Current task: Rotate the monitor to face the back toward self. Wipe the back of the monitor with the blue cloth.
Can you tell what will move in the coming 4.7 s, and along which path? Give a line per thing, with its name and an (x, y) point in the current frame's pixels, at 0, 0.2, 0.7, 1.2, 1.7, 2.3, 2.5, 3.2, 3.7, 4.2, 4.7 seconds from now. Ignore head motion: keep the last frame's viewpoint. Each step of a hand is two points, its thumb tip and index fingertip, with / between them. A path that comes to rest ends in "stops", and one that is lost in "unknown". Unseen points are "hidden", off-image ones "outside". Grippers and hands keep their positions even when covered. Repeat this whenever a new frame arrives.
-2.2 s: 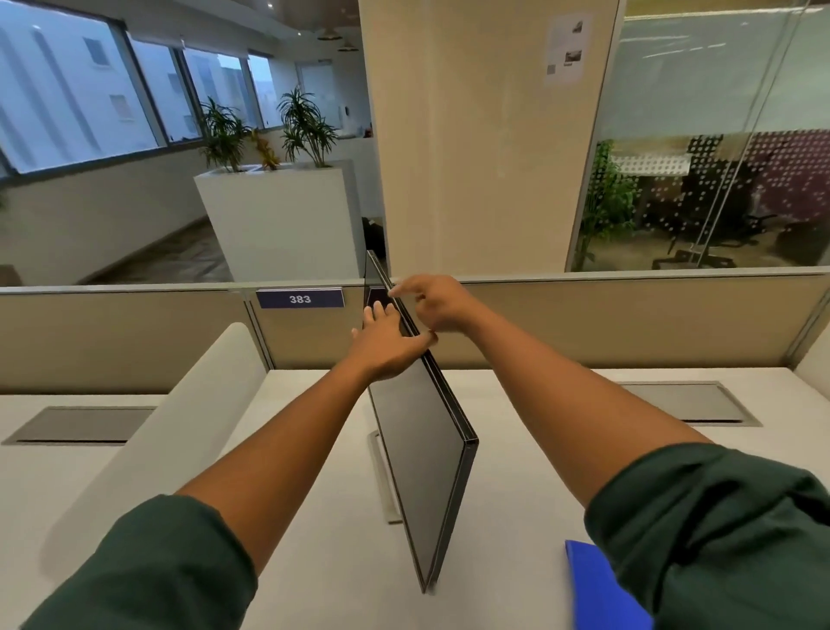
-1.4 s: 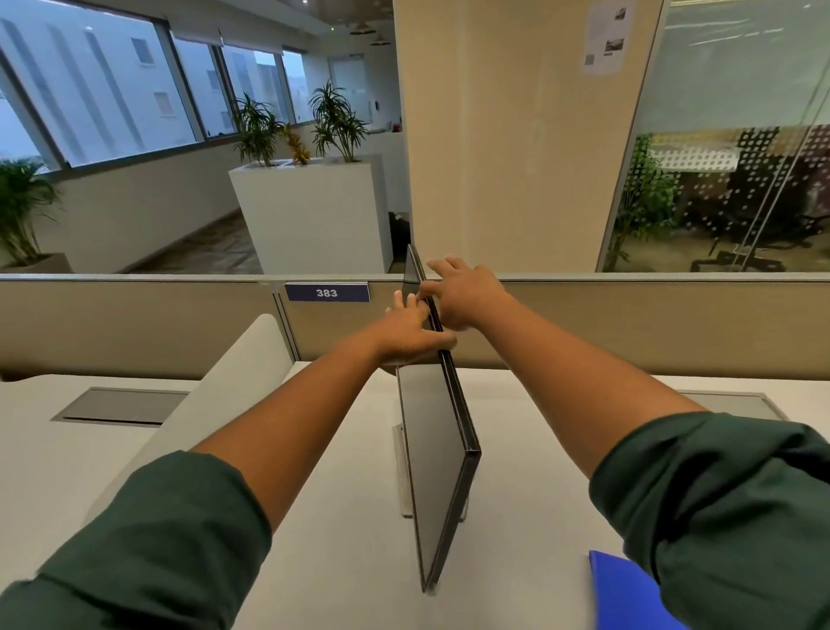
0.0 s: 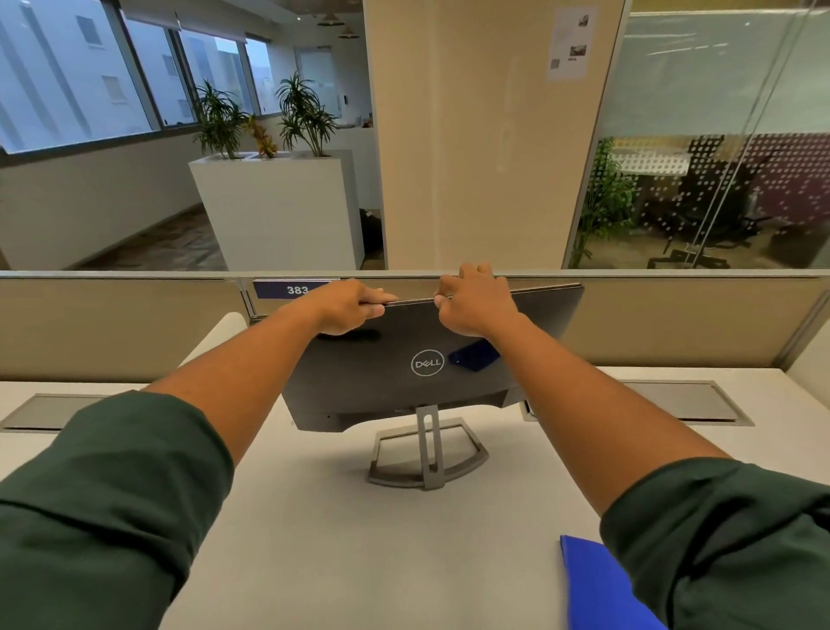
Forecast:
blue cloth: (600, 591) (600, 591) (600, 591) (600, 591) (600, 591) (683, 591) (606, 575) (425, 494) (327, 443) (280, 374) (268, 353)
left hand: (383, 307)/(390, 299) (383, 306)/(387, 300) (401, 300)/(399, 284) (550, 454)/(537, 465) (587, 564)/(579, 530) (569, 541)/(548, 549) (528, 509)/(513, 530) (392, 532)/(384, 505) (341, 480)/(340, 466) (251, 344)/(250, 330) (253, 296)/(274, 330)
right hand: (439, 294)/(441, 291) (439, 298)/(442, 296) (460, 301)/(458, 299) (565, 453)/(565, 450) (595, 582)/(607, 567) (547, 574)/(579, 569) (510, 553)/(518, 554) (451, 487)/(458, 502) (410, 433)/(415, 435) (333, 370)/(339, 358) (301, 386)/(289, 360)

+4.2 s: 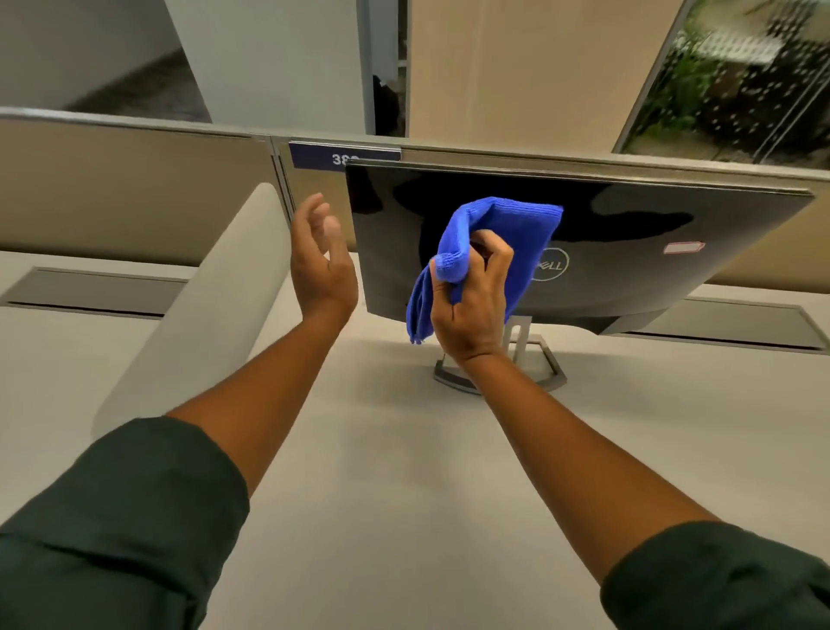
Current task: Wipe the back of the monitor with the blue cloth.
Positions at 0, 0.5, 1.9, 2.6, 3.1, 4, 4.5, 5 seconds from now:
black Dell monitor: (549, 264) (549, 263) (544, 264) (562, 263) (557, 260) (543, 262) (541, 264) (531, 264)
blue cloth: (482, 257) (430, 235) (446, 209) (503, 225) (515, 215) (567, 225) (676, 233) (666, 231)
left hand: (330, 220)/(323, 200) (338, 149)/(359, 203) (338, 154)/(360, 187) (356, 147)/(361, 190) (454, 187)/(468, 155) (477, 180)/(480, 162) (481, 180)/(478, 160) (600, 196)/(601, 178)
right hand: (441, 262)/(448, 246) (385, 279)/(372, 245) (407, 212)/(399, 170) (475, 201)/(482, 171) (481, 223)/(501, 165) (515, 229)/(548, 163) (637, 229)/(666, 176) (609, 235)/(641, 183)

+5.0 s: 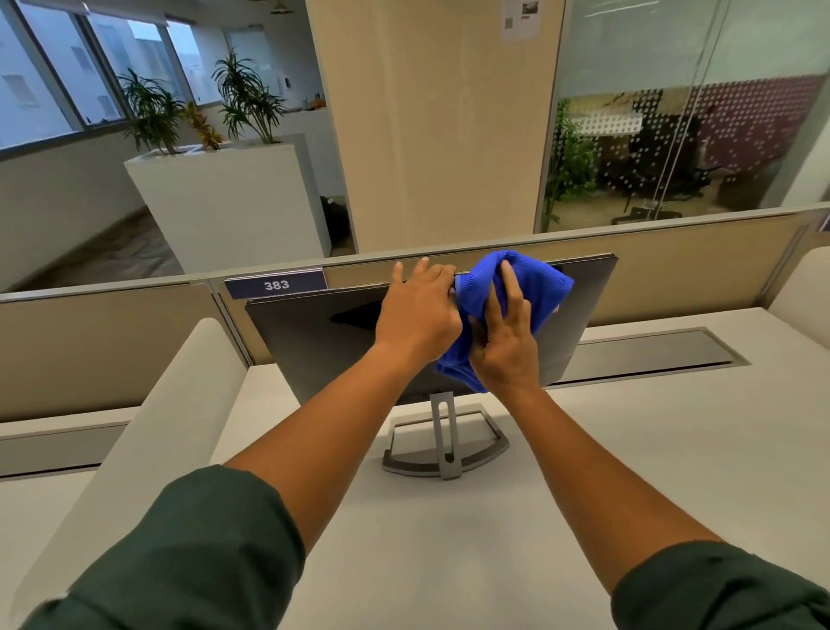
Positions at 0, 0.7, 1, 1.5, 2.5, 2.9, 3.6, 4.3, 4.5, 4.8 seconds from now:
blue cloth: (503, 309) (533, 311) (562, 331) (575, 305) (563, 292) (527, 323) (575, 287) (405, 358) (419, 350) (406, 308)
left hand: (450, 291)/(453, 275) (454, 288)/(461, 277) (456, 288)/(463, 266) (455, 289)/(459, 261) (456, 294)/(457, 266) (452, 297)/(454, 263) (447, 297)/(453, 256) (337, 298)/(346, 275) (284, 309)/(287, 284) (262, 311)/(270, 285)
right hand: (476, 316)/(484, 273) (526, 291)/(571, 274) (552, 319)/(584, 323) (580, 288)/(604, 299) (550, 269)/(583, 275) (498, 304)/(536, 302) (565, 270)/(602, 277) (375, 358)/(405, 342) (399, 342)/(426, 326) (351, 316)/(378, 280)

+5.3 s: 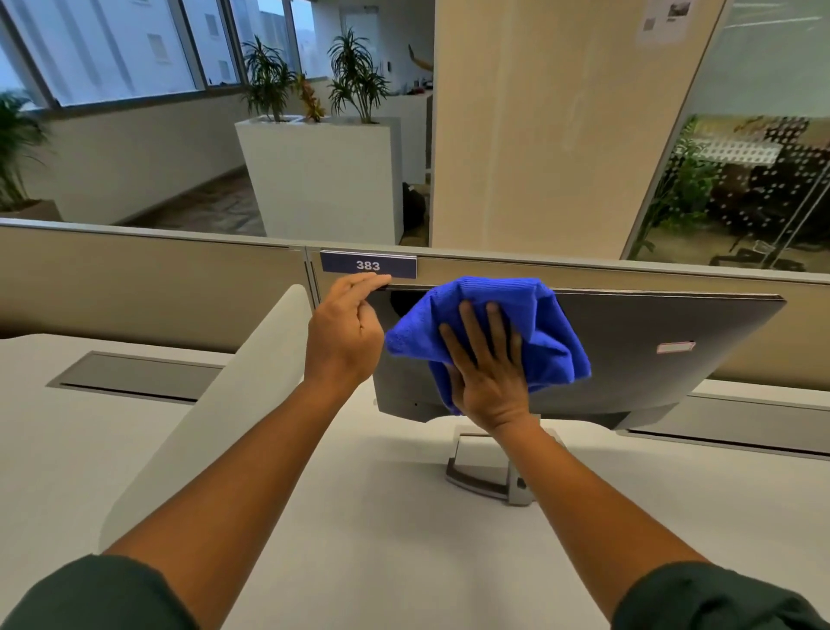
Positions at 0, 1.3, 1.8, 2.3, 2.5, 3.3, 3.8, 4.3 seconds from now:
blue cloth: (490, 338) (532, 416) (529, 462) (555, 528) (587, 519) (586, 516) (589, 514) (601, 514)
left hand: (361, 301)/(383, 277) (368, 312)/(383, 275) (375, 340)/(364, 284) (422, 460)/(411, 411) (456, 506)/(445, 461) (501, 533)/(480, 492) stops
right hand: (447, 357)/(448, 316) (521, 432)/(523, 406) (520, 474)/(519, 445) (538, 527)/(531, 498) (567, 510)/(570, 484) (542, 508)/(547, 489) (542, 501)/(544, 478) (555, 499)/(563, 472)

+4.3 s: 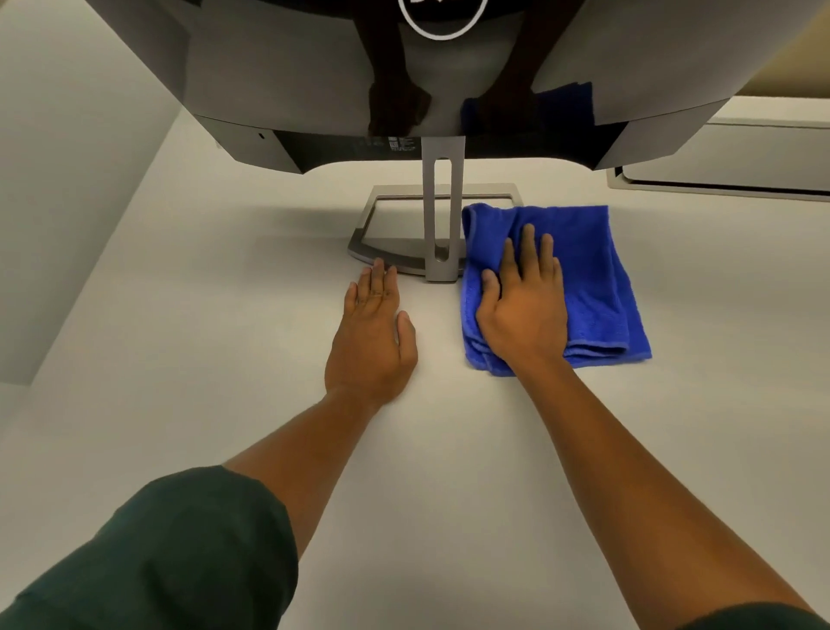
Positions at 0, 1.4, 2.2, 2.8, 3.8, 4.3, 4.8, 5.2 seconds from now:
blue cloth: (551, 288) (551, 285) (546, 295) (529, 312) (394, 287) (399, 258) (395, 248) (397, 272)
left hand: (401, 312)/(387, 265) (403, 315)/(389, 268) (403, 315)/(389, 268) (402, 315)/(389, 268) (300, 323)/(289, 280) stops
right hand: (490, 272)/(512, 239) (470, 256)/(519, 222) (482, 261)/(519, 234) (479, 283)/(494, 259) (305, 293)/(355, 244) (337, 247)/(358, 205) (335, 230)/(363, 186) (330, 269)/(349, 228)

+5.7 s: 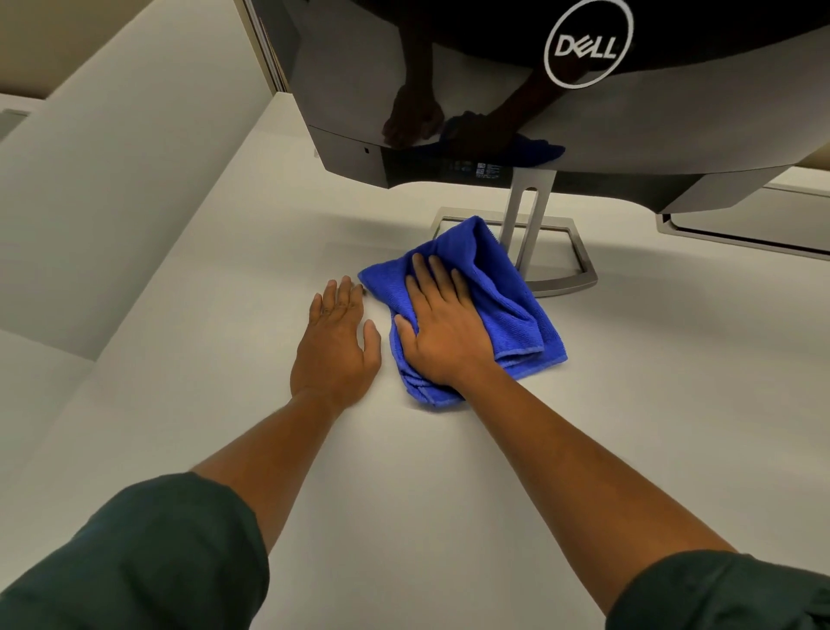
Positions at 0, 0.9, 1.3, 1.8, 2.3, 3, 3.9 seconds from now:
blue cloth: (464, 313) (558, 331) (559, 339) (579, 341) (565, 333) (589, 336) (587, 341)
right hand: (401, 315)/(411, 269) (522, 289)/(534, 256) (509, 306)/(522, 274) (535, 299)/(561, 266) (508, 299)/(522, 265) (523, 306)/(541, 268) (529, 301)/(558, 268)

